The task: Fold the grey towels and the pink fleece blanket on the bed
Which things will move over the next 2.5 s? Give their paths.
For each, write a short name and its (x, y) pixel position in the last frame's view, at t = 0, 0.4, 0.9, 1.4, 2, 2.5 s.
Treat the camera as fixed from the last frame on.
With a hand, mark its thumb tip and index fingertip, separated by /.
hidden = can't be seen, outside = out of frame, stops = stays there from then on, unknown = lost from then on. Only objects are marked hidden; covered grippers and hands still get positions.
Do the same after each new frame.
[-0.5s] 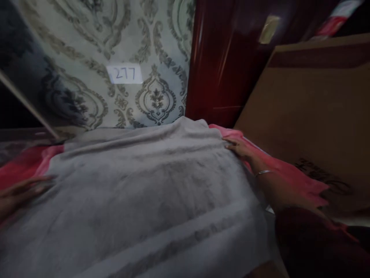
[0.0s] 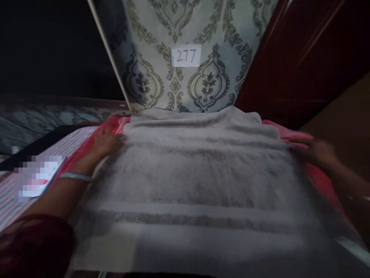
grey towel with banded edge: (191, 181) (196, 178) (188, 172) stops
left hand: (123, 142)/(124, 136) (145, 143)/(147, 142) (143, 142)/(143, 142) (136, 131)/(135, 132) (138, 136)/(139, 135) (136, 140)/(135, 142)
right hand: (287, 145)/(283, 141) (249, 152)/(246, 148) (251, 149)/(248, 146) (262, 140)/(256, 139) (246, 147)/(244, 139) (255, 145)/(252, 145)

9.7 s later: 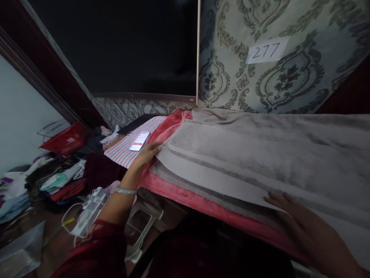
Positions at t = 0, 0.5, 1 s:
left hand: (164, 149)/(164, 144) (169, 138)/(171, 136) (168, 138)/(166, 137)
right hand: (279, 213)/(265, 198) (310, 216)/(281, 194) (302, 209)/(281, 190)

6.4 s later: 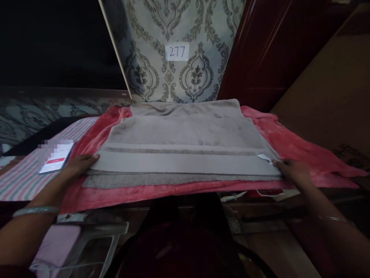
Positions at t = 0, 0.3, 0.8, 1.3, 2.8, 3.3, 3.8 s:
left hand: (101, 158)/(96, 161) (105, 146)/(100, 144) (155, 133)/(156, 131) (173, 136)/(176, 131) (123, 120)/(120, 121) (119, 117)/(118, 121) (171, 122)/(172, 116)
right hand: (273, 160)/(280, 167) (262, 153)/(261, 148) (209, 140)/(203, 134) (198, 139)/(193, 135) (204, 140)/(203, 132) (203, 139)/(202, 132) (201, 134)/(202, 127)

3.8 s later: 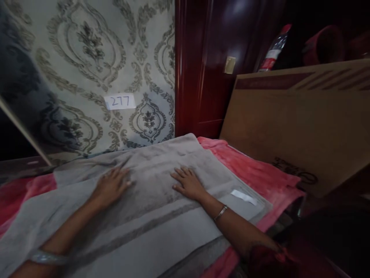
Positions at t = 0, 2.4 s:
right hand: (172, 188)/(170, 175) (234, 178)/(231, 169)

